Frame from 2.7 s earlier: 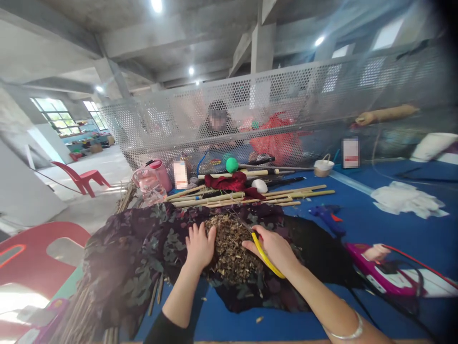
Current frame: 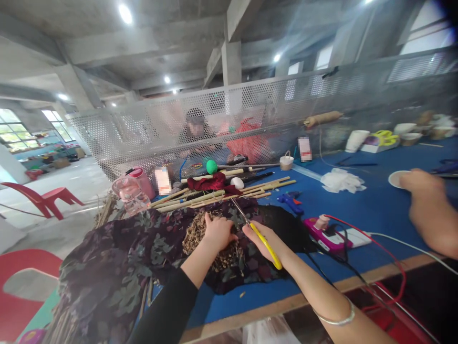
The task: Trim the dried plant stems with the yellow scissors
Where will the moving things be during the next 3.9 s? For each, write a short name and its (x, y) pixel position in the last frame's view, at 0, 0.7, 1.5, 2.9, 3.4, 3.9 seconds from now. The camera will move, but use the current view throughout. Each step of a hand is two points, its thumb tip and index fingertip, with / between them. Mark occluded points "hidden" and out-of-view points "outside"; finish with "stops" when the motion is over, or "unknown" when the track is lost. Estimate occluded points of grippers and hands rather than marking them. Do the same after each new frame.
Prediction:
yellow and red handled scissors: (254, 227) (250, 237) (256, 238) (228, 245) stops
left hand: (238, 239)/(235, 227) (207, 219)/(207, 214) (223, 233)/(224, 230) (213, 230)/(218, 235) (213, 230)/(218, 237) (212, 230)/(216, 230)
right hand: (243, 226)/(247, 235) (237, 234)/(244, 239) (243, 236)/(245, 235) (216, 252)/(221, 228) (219, 249)/(222, 235) (220, 252)/(225, 230)

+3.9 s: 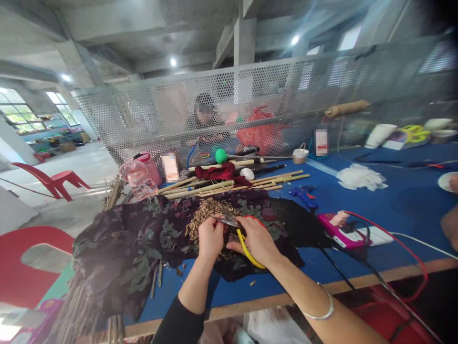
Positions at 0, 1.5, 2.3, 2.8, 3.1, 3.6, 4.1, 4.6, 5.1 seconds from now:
yellow and red handled scissors: (241, 237) (242, 237) (258, 207) (258, 206) (257, 207) (248, 215) (233, 227) stops
small bunch of dried plant stems: (219, 221) (225, 221) hidden hidden hidden (210, 209) (208, 214) stops
left hand: (223, 219)/(226, 219) (227, 221)/(229, 232) (231, 204)/(234, 206) (232, 209)/(232, 211) (227, 198)/(229, 198) (210, 209)/(208, 204) (217, 213)/(208, 208) (218, 217)/(210, 211) (219, 218)/(210, 213)
right hand: (231, 241)/(236, 219) (230, 240)/(233, 222) (247, 205)/(249, 201) (248, 206)/(250, 199) (247, 206)/(248, 201) (239, 216)/(241, 204) (222, 235)/(227, 214) (223, 237)/(229, 219) (225, 237)/(232, 223)

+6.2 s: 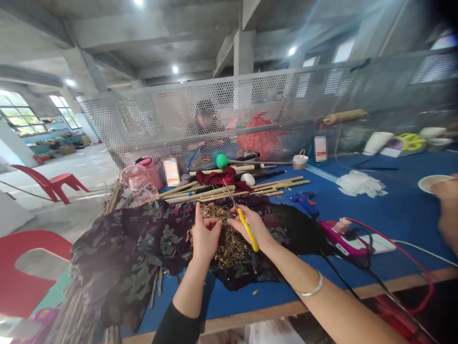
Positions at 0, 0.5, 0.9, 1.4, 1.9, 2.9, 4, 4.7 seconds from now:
yellow and red handled scissors: (240, 213) (229, 217) (239, 211) (238, 235) (236, 236) (257, 217) (236, 227) (235, 229)
small bunch of dried plant stems: (212, 224) (217, 224) (214, 223) (212, 221) (210, 223) (207, 211) (213, 215) (212, 216)
left hand: (221, 221)/(197, 203) (222, 226)/(213, 204) (222, 224)/(210, 207) (223, 219)/(205, 208) (225, 222)/(206, 207) (212, 212)/(210, 209) (218, 213)/(217, 210) (219, 215)/(208, 212)
right hand: (228, 221)/(230, 214) (224, 221)/(222, 209) (232, 217)/(230, 206) (227, 246)/(233, 223) (226, 242)/(232, 223) (245, 221)/(242, 220) (227, 239)/(229, 215) (225, 236)/(229, 217)

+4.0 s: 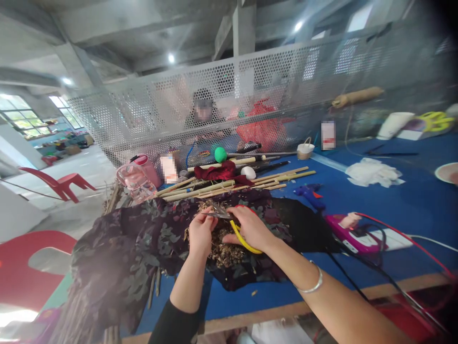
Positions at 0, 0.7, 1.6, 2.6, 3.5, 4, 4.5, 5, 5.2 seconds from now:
left hand: (214, 212)/(213, 208) (215, 215)/(204, 211) (215, 212)/(215, 215) (217, 214)/(219, 220) stops
right hand: (225, 238)/(227, 213) (223, 235)/(227, 215) (223, 233)/(226, 217) (222, 236)/(226, 217) (226, 229)/(230, 227) (226, 228)/(230, 226) (226, 230)/(229, 225) (226, 228)/(229, 224) (226, 227)/(228, 222)

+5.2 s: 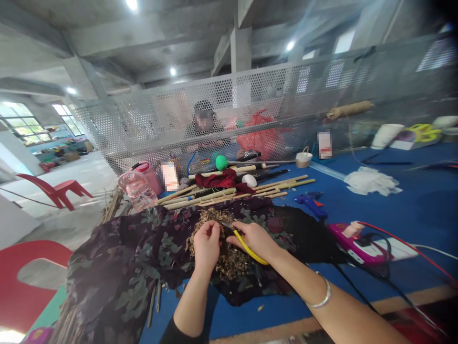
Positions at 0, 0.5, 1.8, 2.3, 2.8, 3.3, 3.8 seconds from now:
yellow and red handled scissors: (238, 235) (238, 234) (248, 231) (257, 233) (267, 238) (266, 227) (264, 211)
left hand: (219, 224)/(221, 227) (217, 222)/(219, 225) (216, 224)/(216, 226) (212, 220)/(212, 215) (196, 206)/(194, 210) (218, 202)/(207, 208) (224, 211)/(224, 212)
right hand: (229, 237)/(231, 231) (230, 238)/(232, 230) (229, 237)/(242, 241) (240, 224)/(243, 241) (256, 216)/(249, 238) (256, 209)/(248, 225) (260, 201)/(251, 211)

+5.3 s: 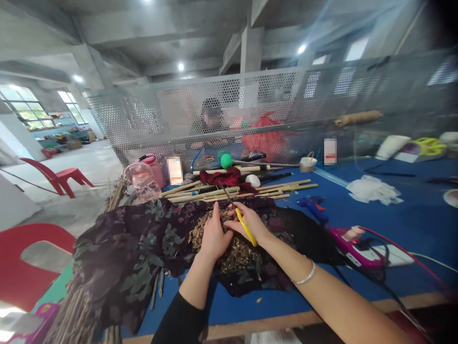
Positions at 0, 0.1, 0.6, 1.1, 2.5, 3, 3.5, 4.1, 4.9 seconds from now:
yellow and red handled scissors: (238, 214) (234, 217) (240, 203) (240, 208) (259, 240) (250, 241) (253, 244) stops
left hand: (231, 230)/(217, 202) (230, 230)/(213, 202) (226, 220)/(223, 206) (226, 220)/(228, 215) (223, 216)/(220, 213) (226, 218)/(219, 214) (229, 220)/(220, 217) (226, 217)/(221, 216) (229, 220)/(220, 221)
right hand: (227, 223)/(228, 207) (223, 226)/(224, 208) (227, 214)/(230, 203) (225, 213)/(229, 208) (240, 237)/(250, 240) (235, 244)/(241, 235) (238, 239)/(246, 243) (235, 246)/(242, 235) (236, 239)/(248, 247)

